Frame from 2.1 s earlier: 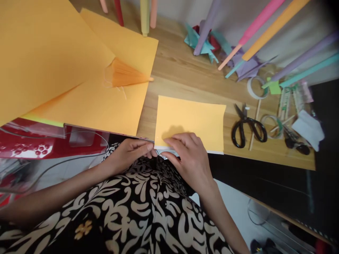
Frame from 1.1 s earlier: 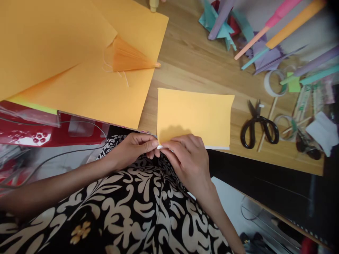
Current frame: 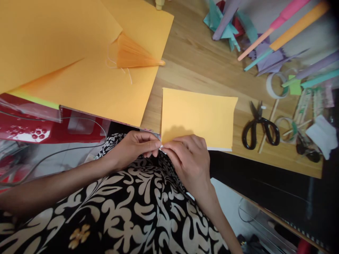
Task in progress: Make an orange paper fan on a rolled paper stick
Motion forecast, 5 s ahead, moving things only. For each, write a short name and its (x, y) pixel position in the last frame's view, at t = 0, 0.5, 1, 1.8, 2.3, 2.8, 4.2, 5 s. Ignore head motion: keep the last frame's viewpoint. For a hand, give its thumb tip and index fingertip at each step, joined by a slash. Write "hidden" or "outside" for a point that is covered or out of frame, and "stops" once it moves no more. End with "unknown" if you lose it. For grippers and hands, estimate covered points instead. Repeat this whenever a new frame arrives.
small orange paper sheet: (198, 120) (200, 117) (198, 117) (197, 116) (199, 114) (200, 116) (201, 113) (198, 120)
white tape backing strip: (215, 149) (214, 147) (215, 145) (216, 144) (216, 142) (216, 144) (195, 142) (170, 139)
left hand: (163, 144)/(157, 153) (163, 145)/(157, 153) (165, 142)/(159, 156) (162, 141)/(160, 146) (166, 146)/(162, 147) (163, 145)/(159, 149) (161, 144)/(166, 149) (158, 140)/(159, 143)
right hand: (165, 146)/(165, 149) (167, 145)/(166, 152) (165, 146)/(163, 146) (162, 142)/(164, 130) (167, 142)/(166, 128) (169, 148)/(168, 133) (214, 101)/(214, 88) (177, 142)/(174, 133)

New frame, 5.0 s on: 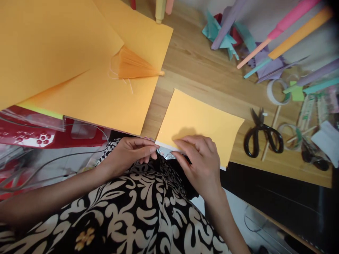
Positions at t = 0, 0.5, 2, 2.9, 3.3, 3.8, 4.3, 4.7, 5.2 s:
white tape backing strip: (169, 147) (168, 149) (211, 166) (210, 167) (210, 165) (211, 166) stops
right hand: (177, 150)/(173, 141) (176, 151)/(173, 143) (161, 149)/(156, 145) (161, 148)/(156, 148) (161, 149)/(155, 150) (163, 148)/(156, 146) (161, 149)/(155, 149) (159, 150)/(155, 150) (162, 150)/(155, 147)

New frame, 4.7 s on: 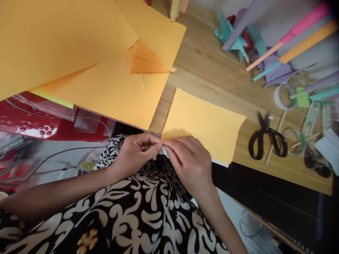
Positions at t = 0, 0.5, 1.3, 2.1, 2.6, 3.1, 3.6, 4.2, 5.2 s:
small orange paper sheet: (202, 127) (202, 128) (218, 124) (255, 60) (247, 61) (248, 62) (249, 64) (243, 68) (243, 68)
white tape backing strip: (218, 163) (218, 165) (242, 169) (274, 100) (270, 97) (271, 99) (270, 99) (264, 103) (262, 104)
left hand: (163, 146)/(162, 149) (162, 144)/(165, 146) (181, 133)/(178, 140) (213, 73)/(207, 79) (210, 76)/(206, 82) (213, 75)/(206, 80) (209, 78)/(206, 82) (201, 85)/(199, 90) (201, 82)/(198, 85)
right hand: (167, 146)/(163, 145) (170, 145)/(163, 142) (183, 136)/(173, 133) (218, 71)/(211, 73) (216, 75)/(209, 74) (216, 78)/(205, 75) (214, 79)/(207, 78) (213, 81)/(204, 85) (211, 82)/(202, 80)

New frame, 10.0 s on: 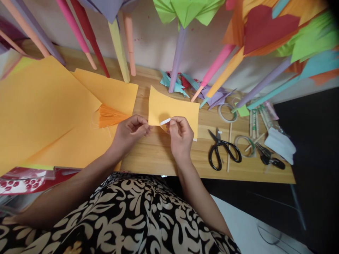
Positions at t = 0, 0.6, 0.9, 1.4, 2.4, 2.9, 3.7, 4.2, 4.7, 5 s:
small orange paper sheet: (173, 114) (173, 121) (174, 126) (174, 132) (170, 132) (171, 130) (170, 131) stops
white tape backing strip: (166, 121) (205, 131) (230, 143) (314, 212) hidden hidden hidden hidden hidden hidden
pleated orange paper fan piece: (111, 116) (111, 116) (111, 116) (111, 116) (111, 116) (111, 116) (111, 116) (112, 115) (125, 118) (153, 140)
left hand: (150, 126)/(147, 127) (142, 135)/(139, 137) (136, 141)/(134, 141) (135, 146)/(134, 147) (134, 146)/(131, 147) (136, 146)/(132, 149) (134, 145)/(133, 149) (115, 125)/(120, 121) (125, 120)/(131, 120) (151, 139)/(155, 140)
right hand: (171, 120)/(169, 123) (229, 132)/(225, 133) (266, 149)/(260, 148) outside (209, 108)/(211, 97) (214, 102)/(218, 91) (193, 143)/(188, 132) (192, 143)/(187, 134) (190, 151)/(184, 138) (160, 152)/(156, 144)

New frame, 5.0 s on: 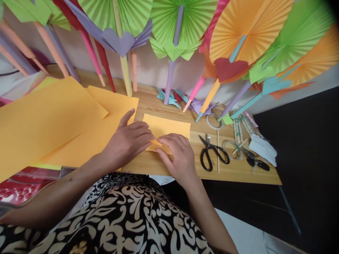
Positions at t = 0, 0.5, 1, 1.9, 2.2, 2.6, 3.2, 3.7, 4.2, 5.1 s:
small orange paper sheet: (166, 134) (166, 134) (166, 134) (161, 134) (160, 140) (160, 142) (160, 142) (160, 142) (162, 142) (164, 138)
pleated orange paper fan piece: (151, 140) (151, 144) (159, 145) (157, 148) (162, 150) (155, 148) (150, 154) (127, 140) (106, 128) (129, 146)
left hand: (150, 138)/(153, 140) (140, 140)/(149, 133) (133, 137)/(134, 138) (146, 139)/(151, 121) (138, 139)/(144, 137) (105, 130)/(110, 120) (143, 154)/(149, 150) unknown
right hand: (157, 148)/(154, 141) (167, 149)/(163, 146) (177, 154)/(170, 143) (178, 154)/(170, 145) (183, 154)/(175, 144) (174, 153)/(166, 141) (164, 157)/(157, 144) (193, 127)/(194, 118) (177, 125)/(180, 127) (178, 152)/(179, 137)

